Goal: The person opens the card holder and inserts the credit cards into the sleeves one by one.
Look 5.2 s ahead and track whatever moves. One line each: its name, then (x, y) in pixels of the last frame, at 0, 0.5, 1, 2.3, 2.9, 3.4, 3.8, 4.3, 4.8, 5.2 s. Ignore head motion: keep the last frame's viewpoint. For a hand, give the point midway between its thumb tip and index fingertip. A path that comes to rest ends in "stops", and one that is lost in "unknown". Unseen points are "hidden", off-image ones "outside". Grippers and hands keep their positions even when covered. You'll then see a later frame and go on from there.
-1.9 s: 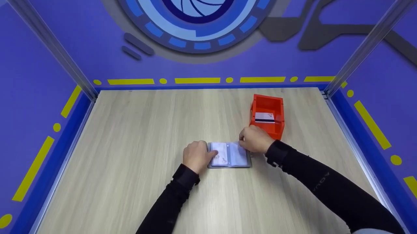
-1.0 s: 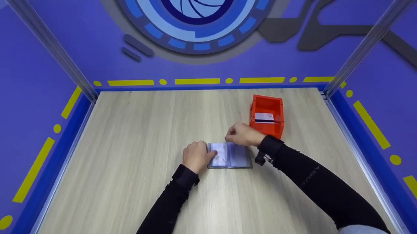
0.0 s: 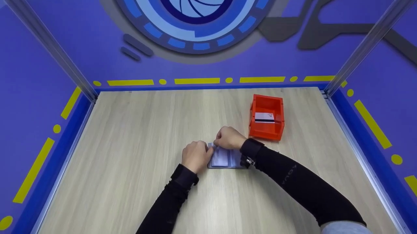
white credit card with magnetic stripe: (265, 118) (265, 118) (265, 118) (258, 116) (258, 116) (259, 111) (260, 111) (262, 104) (244, 123) (236, 144)
right hand: (219, 147) (219, 145) (253, 116) (263, 121) (264, 122) (265, 117) (267, 111) (270, 107) (249, 121) (241, 141)

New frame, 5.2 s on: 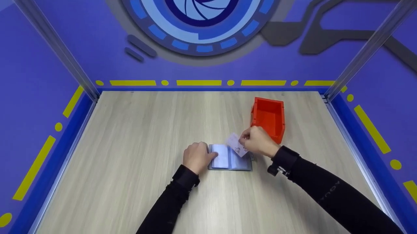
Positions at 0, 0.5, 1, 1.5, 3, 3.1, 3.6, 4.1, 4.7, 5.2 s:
white credit card with magnetic stripe: (237, 146) (238, 152) (236, 154) (235, 154) (226, 155) (225, 155) (222, 156) (221, 156) (221, 155) (224, 157)
right hand: (242, 143) (245, 152) (245, 155) (244, 156) (237, 156) (236, 156) (233, 158) (233, 158) (230, 158) (240, 146)

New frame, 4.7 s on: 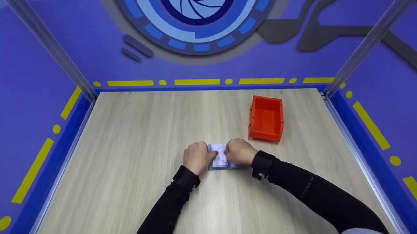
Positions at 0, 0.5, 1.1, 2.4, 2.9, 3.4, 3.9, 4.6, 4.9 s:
left hand: (214, 156) (215, 157) (214, 157) (218, 156) (216, 155) (207, 148) (216, 156) (214, 160) (214, 160)
right hand: (229, 157) (239, 145) (250, 152) (245, 144) (225, 148) (218, 154) (221, 159) (232, 153) (231, 152)

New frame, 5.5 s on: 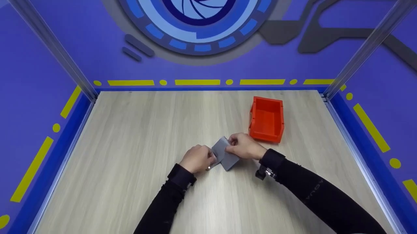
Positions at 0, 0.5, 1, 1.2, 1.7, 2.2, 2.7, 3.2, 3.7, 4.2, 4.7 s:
gray card holder with clear sleeves: (225, 153) (231, 131) (222, 148) (223, 149) (227, 153) (227, 153) (227, 153) (226, 153) stops
left hand: (215, 162) (215, 158) (210, 157) (211, 157) (217, 157) (218, 152) (220, 157) stops
right hand: (230, 150) (233, 135) (225, 154) (223, 157) (237, 153) (236, 158) (237, 161) (246, 154) (236, 154) (231, 156) (231, 156)

